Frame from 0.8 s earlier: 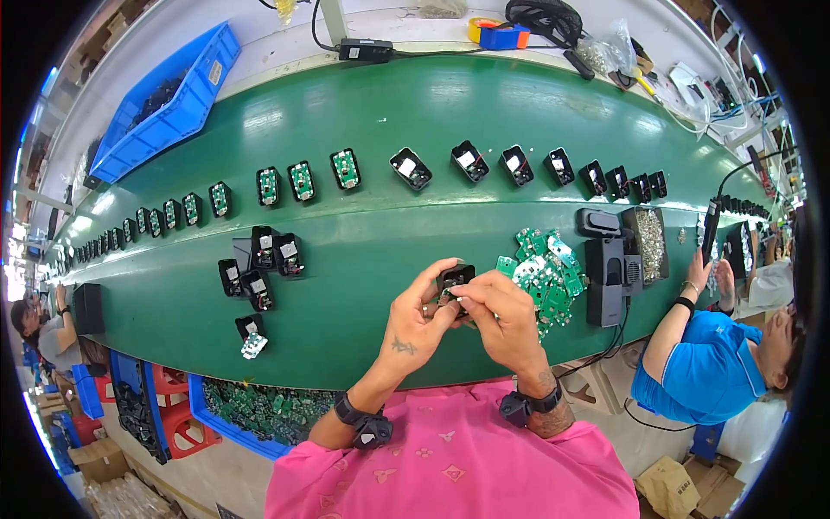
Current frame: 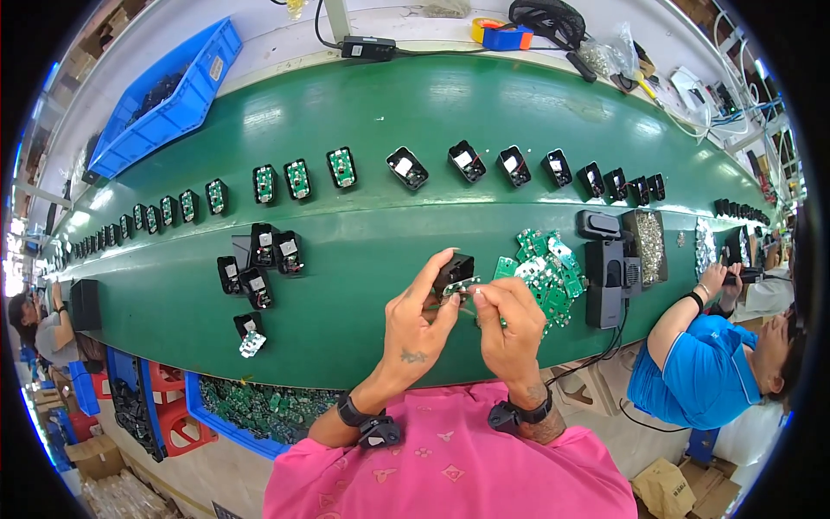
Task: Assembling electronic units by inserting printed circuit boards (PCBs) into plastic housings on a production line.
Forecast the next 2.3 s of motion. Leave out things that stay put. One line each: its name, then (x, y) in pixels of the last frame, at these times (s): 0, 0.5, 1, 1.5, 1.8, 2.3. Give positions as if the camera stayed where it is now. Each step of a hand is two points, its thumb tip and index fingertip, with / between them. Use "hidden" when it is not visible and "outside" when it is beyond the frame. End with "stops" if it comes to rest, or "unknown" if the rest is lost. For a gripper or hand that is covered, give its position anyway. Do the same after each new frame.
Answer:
black plastic housing: (454, 271) (470, 279) (458, 271) (452, 276) (437, 306) (429, 304)
green circuit board: (462, 288) (470, 300) (464, 287) (450, 297) (461, 313) (443, 334)
left hand: (455, 299)/(448, 250) (464, 309)/(469, 257) (459, 292)/(450, 251) (453, 314)/(451, 260) (436, 340)/(438, 281) (423, 327)/(416, 285)
right hand: (477, 297)/(474, 290) (478, 312)/(481, 310) (477, 293)/(483, 292) (469, 297)/(468, 297) (468, 300)/(472, 317) (447, 331)/(462, 348)

